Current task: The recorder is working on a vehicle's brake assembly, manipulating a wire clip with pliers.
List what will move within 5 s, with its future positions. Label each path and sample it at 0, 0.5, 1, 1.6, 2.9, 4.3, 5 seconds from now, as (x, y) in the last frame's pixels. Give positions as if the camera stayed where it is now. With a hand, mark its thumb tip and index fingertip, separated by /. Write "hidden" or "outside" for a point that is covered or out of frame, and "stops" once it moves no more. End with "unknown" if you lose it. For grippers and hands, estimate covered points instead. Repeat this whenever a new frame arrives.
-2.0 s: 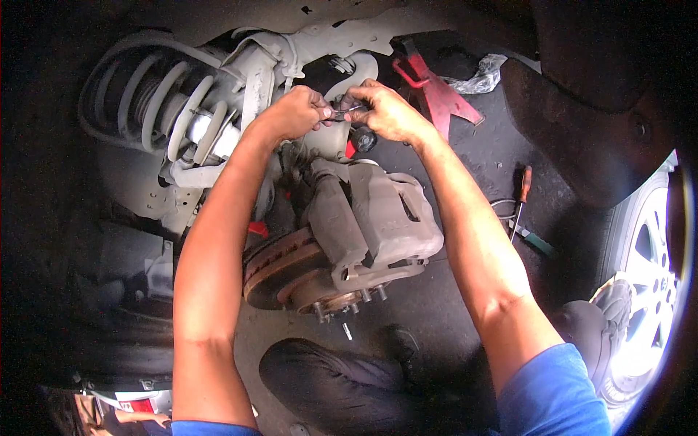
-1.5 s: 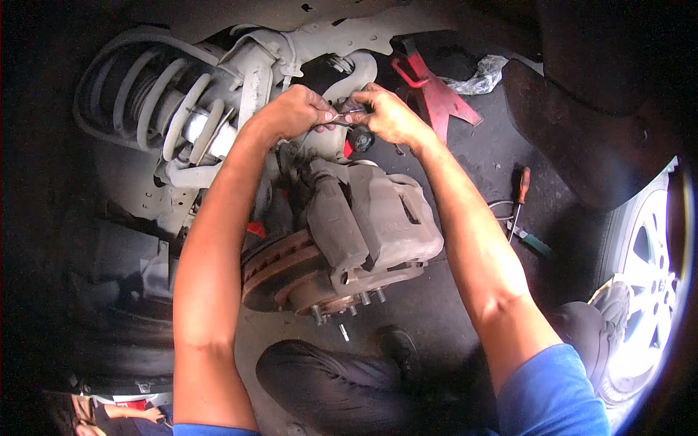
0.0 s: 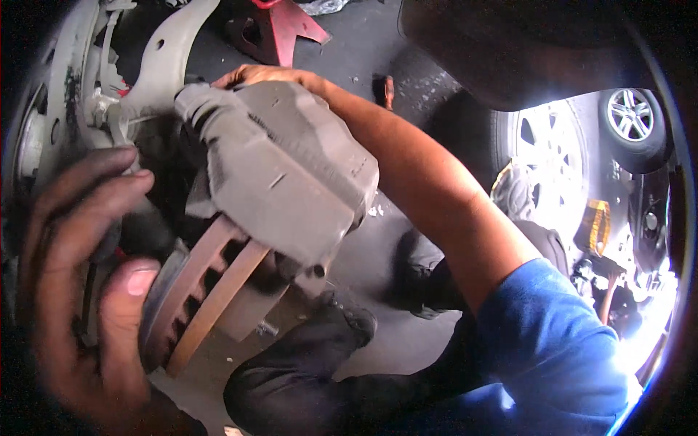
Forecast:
small black sleeve: hidden hidden hidden hidden (418, 281) outside outside
left hand: (116, 285)/(116, 208) outside/(109, 391) (338, 425)/(302, 380) (303, 379)/(273, 358) (424, 297)/(415, 285) outside outside
right hand: (224, 104)/(210, 101) (347, 126)/(337, 121) (387, 159)/(382, 153) (338, 144)/(323, 141) (429, 276)/(412, 267) (169, 51)/(171, 53) (227, 114)/(219, 117)

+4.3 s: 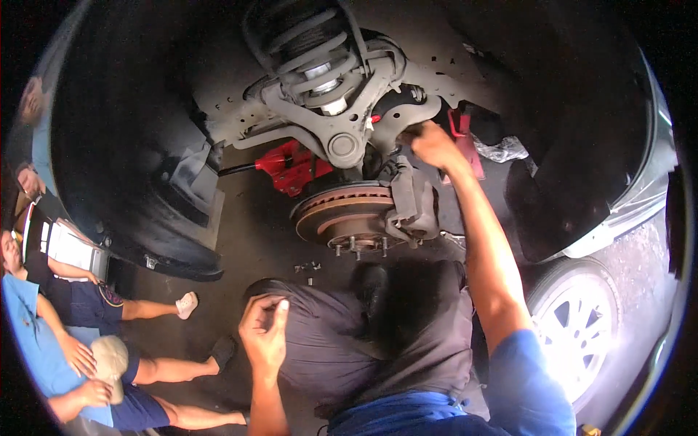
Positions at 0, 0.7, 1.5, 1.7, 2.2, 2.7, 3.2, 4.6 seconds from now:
small black sleeve: (277, 301) (263, 314) (269, 305) (273, 303) (282, 293) (291, 286) (288, 286) (270, 279)
left hand: (284, 303)/(282, 301) (257, 317)/(259, 315) (262, 308)/(263, 306) (268, 306)/(269, 303) (281, 293)/(280, 290) (286, 287)/(288, 283) (286, 288)/(288, 284) (265, 282)/(267, 277)
right hand: (402, 135)/(402, 134) (400, 179)/(395, 177) (412, 144)/(404, 142) (410, 131)/(403, 131) (414, 136)/(408, 138) (416, 142)/(408, 143) (414, 139)/(406, 140) (403, 172)/(404, 163)

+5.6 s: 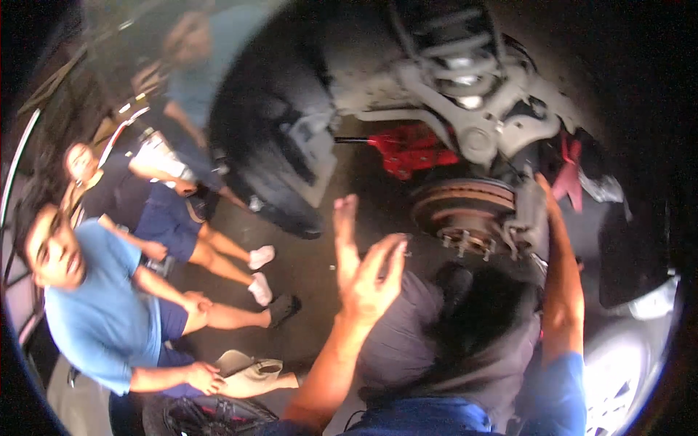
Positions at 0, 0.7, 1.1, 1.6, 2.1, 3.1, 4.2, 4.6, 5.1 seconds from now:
small black sleeve: (407, 240) (378, 242) (398, 205) (387, 196) (372, 214) (381, 213) (525, 136) (528, 137) (532, 139)
left hand: (396, 242)/(396, 237) (374, 252)/(367, 243) (396, 219)/(390, 208) (386, 207)/(378, 201) (368, 219)/(363, 214) (379, 216)/(375, 209) (525, 136)/(521, 137) (530, 138)/(527, 142) (530, 138)/(526, 141)
right hand: (518, 175)/(513, 170) (514, 174)/(511, 169) (515, 178)/(513, 171) (515, 181)/(512, 172) (526, 186)/(525, 175) (532, 159)/(535, 145) (524, 157)/(523, 147) (528, 157)/(529, 147) (530, 157)/(531, 146)

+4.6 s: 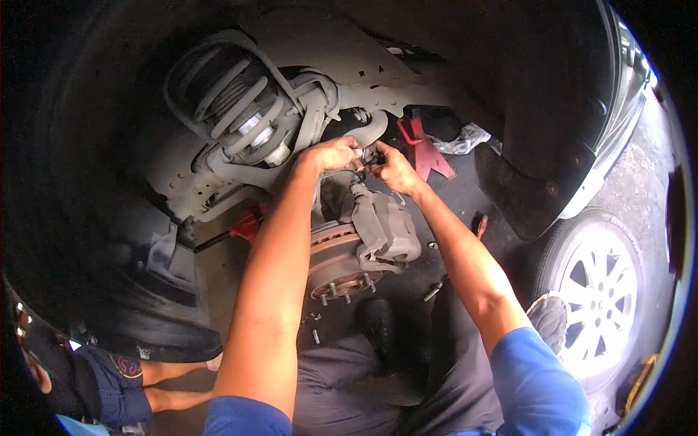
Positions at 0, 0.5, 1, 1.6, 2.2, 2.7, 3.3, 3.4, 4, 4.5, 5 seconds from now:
left hand: (362, 150)/(362, 155) (362, 150)/(362, 155) (361, 150)/(359, 154) (363, 151)/(358, 153) (357, 161)/(361, 157) (352, 166)/(356, 158) (354, 160)/(356, 153) (354, 161)/(356, 154) (351, 168)/(349, 159) (349, 161)/(351, 158) (345, 158)/(349, 156)
right hand: (370, 169)/(366, 159) (371, 167)/(367, 157) (369, 160)/(369, 150) (372, 163)/(370, 146) (377, 158)/(382, 162) (366, 173)/(371, 175) (360, 162)/(360, 169) (362, 158)/(361, 165) (362, 153)/(361, 160) stops

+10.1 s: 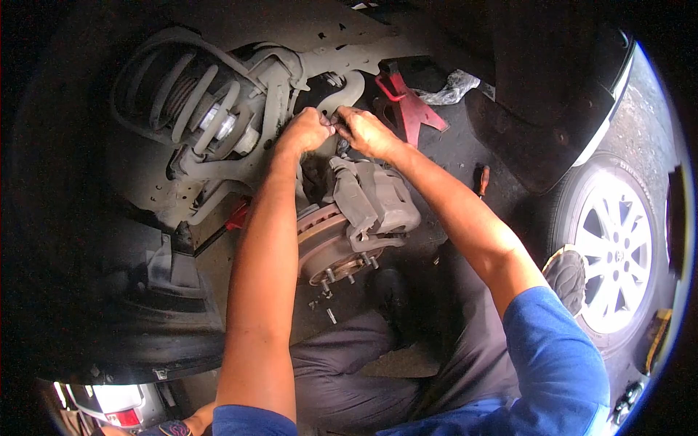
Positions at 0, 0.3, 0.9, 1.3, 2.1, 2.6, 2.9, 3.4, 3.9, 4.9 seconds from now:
left hand: (330, 130)/(325, 128) (329, 132)/(324, 129) (327, 134)/(322, 126) (329, 134)/(324, 124) (321, 132)/(317, 133) (324, 137)/(316, 140) (318, 138)/(324, 142) (324, 138)/(331, 144) (322, 143)/(329, 147) (320, 135)/(327, 139)
right hand: (339, 129)/(340, 117) (339, 127)/(339, 115) (338, 130)/(336, 126) (337, 128)/(337, 130) (335, 134)/(337, 138) (331, 134)/(334, 141) (334, 137)/(333, 140) (333, 138)/(332, 140) (336, 138)/(330, 140) (334, 130)/(329, 134)

